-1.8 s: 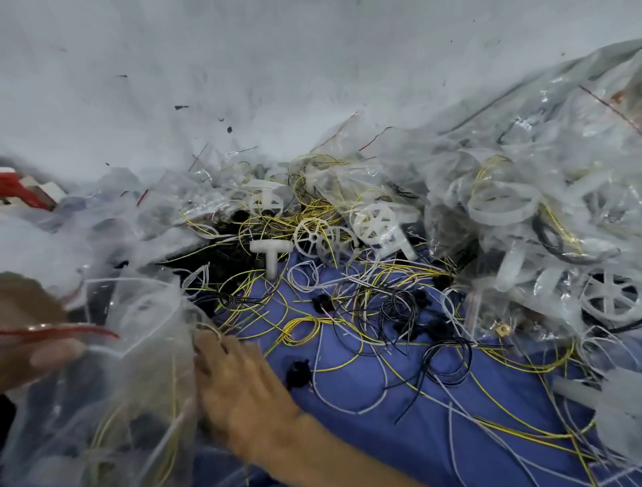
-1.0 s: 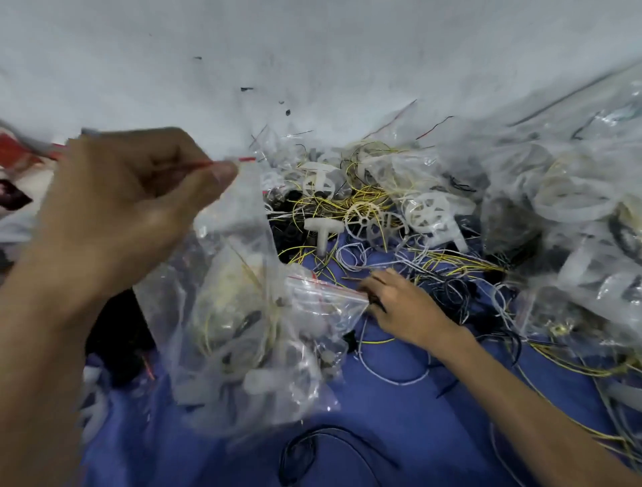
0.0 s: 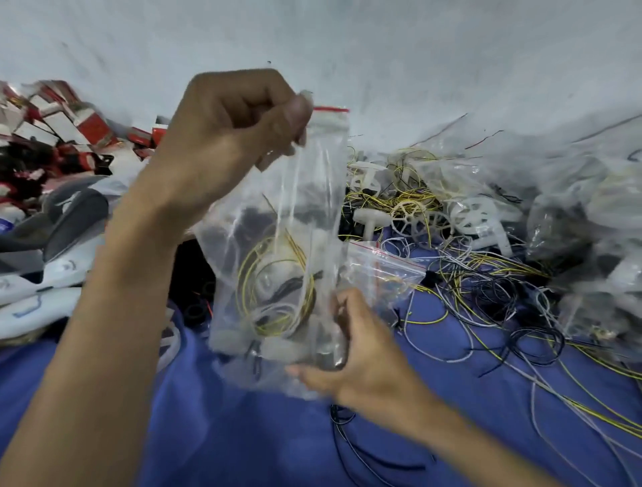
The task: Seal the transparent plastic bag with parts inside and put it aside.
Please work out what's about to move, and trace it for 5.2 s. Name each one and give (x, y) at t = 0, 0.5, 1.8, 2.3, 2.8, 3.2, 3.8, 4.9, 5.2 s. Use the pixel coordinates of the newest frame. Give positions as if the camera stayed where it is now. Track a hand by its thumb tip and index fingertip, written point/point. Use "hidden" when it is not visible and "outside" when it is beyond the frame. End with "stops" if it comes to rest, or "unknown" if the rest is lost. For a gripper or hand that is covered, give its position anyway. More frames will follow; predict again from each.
clear red-striped zip bag with white wheels and wires: (281, 261) (259, 317) (296, 323) (288, 323) (315, 298) (329, 291) (355, 273) (352, 280) (353, 281)
small clear pouch of parts: (366, 312) (358, 297) (387, 182) (309, 281) (290, 290) (302, 278) (328, 276) (332, 274) (333, 275)
left hand: (318, 97)/(311, 138) (295, 201)/(295, 198) (351, 214)/(350, 240) (344, 182)/(328, 210) (332, 167)/(313, 205) (322, 163)/(320, 196) (293, 161)/(282, 180) (300, 191)/(296, 203) (311, 188)/(308, 198)
right hand: (283, 367)/(320, 318) (345, 315)/(372, 298) (357, 224)/(340, 214) (382, 278)/(363, 276) (336, 199)/(326, 221) (405, 208)/(411, 217) (450, 184)/(458, 179) (436, 200)/(440, 212) (430, 199)/(431, 201)

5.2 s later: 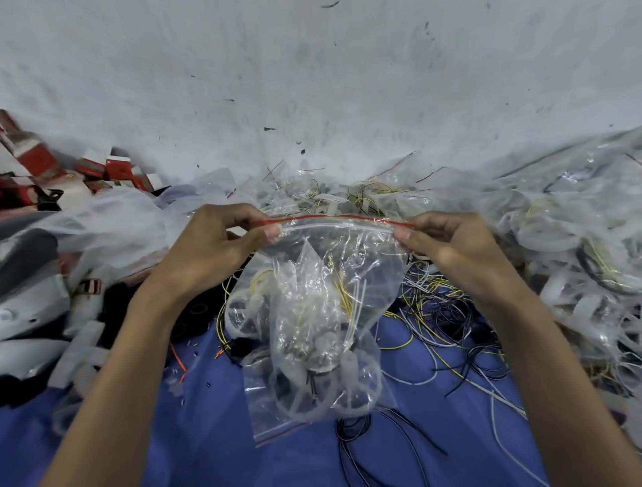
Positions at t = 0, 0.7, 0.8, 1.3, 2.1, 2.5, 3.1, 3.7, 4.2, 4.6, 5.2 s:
clear red-striped zip bag with white wheels and wires: (326, 311) (329, 312) (331, 313) (336, 315) (329, 328) (336, 328) (333, 332) (334, 334) (329, 339) (329, 334) (333, 339)
small clear pouch of parts: (306, 306) (310, 314) (312, 315) (313, 319) (317, 333) (317, 328) (317, 324) (318, 328) (314, 332) (315, 333) (321, 333)
left hand: (282, 224)/(280, 233) (310, 229)/(308, 237) (315, 227)/(312, 233) (324, 232)/(321, 235) (344, 244)/(342, 248) (339, 232)/(334, 231) (301, 259)/(307, 252) (283, 252)/(288, 252) (266, 262)/(262, 264) (261, 248)/(263, 256) (304, 255)/(307, 253)
right hand: (391, 232)/(392, 234) (386, 232)/(383, 230) (386, 231)/(387, 234) (378, 235)/(380, 235) (369, 253)/(361, 248) (344, 242)/(358, 241) (380, 265)/(388, 269) (404, 270)/(410, 276) (400, 271)/(406, 290) (403, 269)/(402, 275) (366, 268)/(369, 274)

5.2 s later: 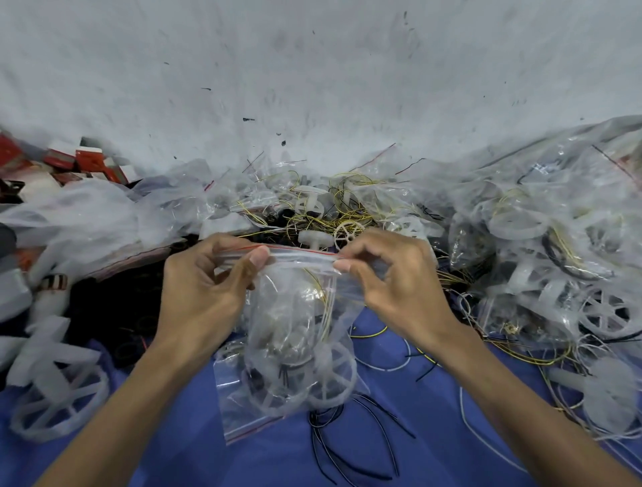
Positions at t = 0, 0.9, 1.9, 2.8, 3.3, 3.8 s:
clear red-striped zip bag with white wheels and wires: (299, 329) (332, 320) (388, 285) (482, 215) (486, 252) (480, 269)
small clear pouch of parts: (289, 323) (327, 326) (362, 266) hidden hidden hidden
left hand: (267, 246)/(272, 243) (329, 214)/(317, 227) (399, 294)/(381, 286) (357, 210)/(362, 204) (353, 163)/(372, 166) (328, 291)/(322, 302)
right hand: (335, 259)/(337, 264) (340, 303)/(372, 252) (385, 290)/(403, 250) (468, 213)/(471, 212) (489, 251)/(489, 282) (489, 277)/(503, 298)

